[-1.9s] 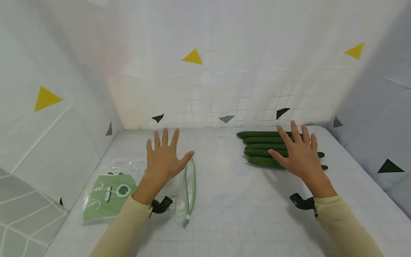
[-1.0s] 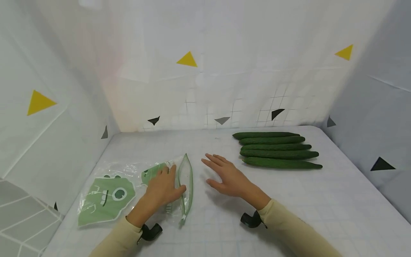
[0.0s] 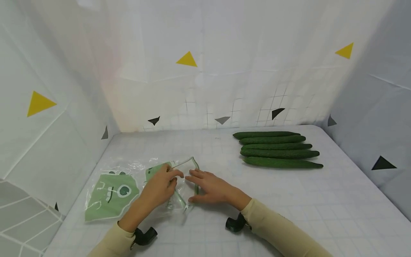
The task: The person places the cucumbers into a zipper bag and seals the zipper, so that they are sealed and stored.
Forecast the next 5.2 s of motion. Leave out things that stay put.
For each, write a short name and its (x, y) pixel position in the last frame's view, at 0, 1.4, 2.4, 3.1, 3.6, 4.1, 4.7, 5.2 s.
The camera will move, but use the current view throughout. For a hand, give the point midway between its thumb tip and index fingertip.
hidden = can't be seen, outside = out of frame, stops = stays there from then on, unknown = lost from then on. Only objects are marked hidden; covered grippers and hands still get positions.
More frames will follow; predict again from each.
green cucumber: (283, 163) (283, 163) (283, 163) (281, 161) (281, 162) (273, 158) (240, 159) (215, 167)
left hand: (183, 177) (173, 176) (172, 174) (172, 173) (172, 173) (177, 175) stops
right hand: (192, 189) (209, 171) (298, 158) (304, 165) (304, 167) (298, 164) (265, 165) (241, 170)

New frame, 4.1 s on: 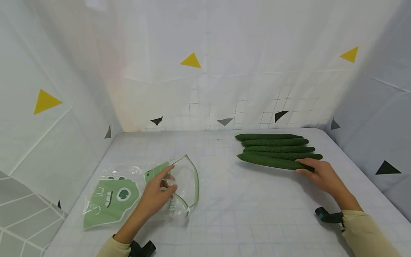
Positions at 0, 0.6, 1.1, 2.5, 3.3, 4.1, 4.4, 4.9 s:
green cucumber: (277, 163) (244, 164) (219, 171) (190, 175) (168, 169) (161, 169) (159, 168) (157, 166)
right hand: (300, 167) (268, 168) (243, 173) (218, 180) (196, 176) (196, 173) (200, 171) (200, 170)

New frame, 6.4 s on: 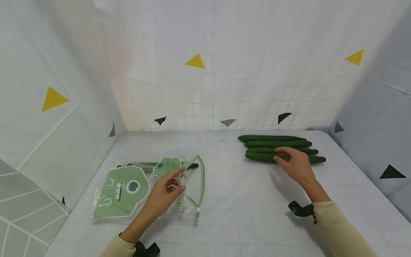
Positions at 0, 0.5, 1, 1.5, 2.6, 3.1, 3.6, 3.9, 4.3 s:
green cucumber: (284, 158) (284, 158) (285, 159) (285, 159) (283, 160) (283, 153) (280, 152) (277, 152) (271, 152)
right hand: (279, 154) (309, 153) (318, 155) (320, 162) (308, 164) (309, 158) (306, 157) (303, 155) (298, 155)

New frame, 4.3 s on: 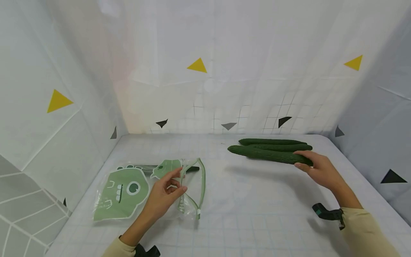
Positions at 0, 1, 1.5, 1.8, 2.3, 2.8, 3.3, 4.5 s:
green cucumber: (271, 155) (240, 169) (227, 172) (218, 173) (208, 173) (199, 174) (191, 176) (194, 178)
right hand: (298, 159) (268, 169) (254, 172) (246, 173) (235, 173) (227, 173) (218, 177) (227, 180)

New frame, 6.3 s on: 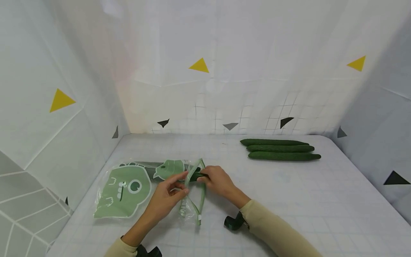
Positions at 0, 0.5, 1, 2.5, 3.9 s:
green cucumber: (171, 173) (165, 173) (164, 172) stops
right hand: (202, 180) (195, 180) (197, 175) (259, 155) (314, 156)

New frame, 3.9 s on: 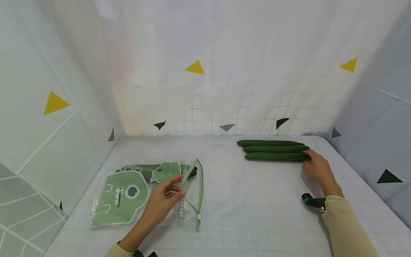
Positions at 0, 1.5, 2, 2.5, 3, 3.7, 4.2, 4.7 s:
green cucumber: (281, 156) (281, 161) (280, 162) (279, 162) (276, 151) (261, 159) (249, 165) (240, 171)
right hand: (310, 156) (303, 165) (306, 169) (305, 168) (300, 162) (289, 166) (276, 170) (266, 175)

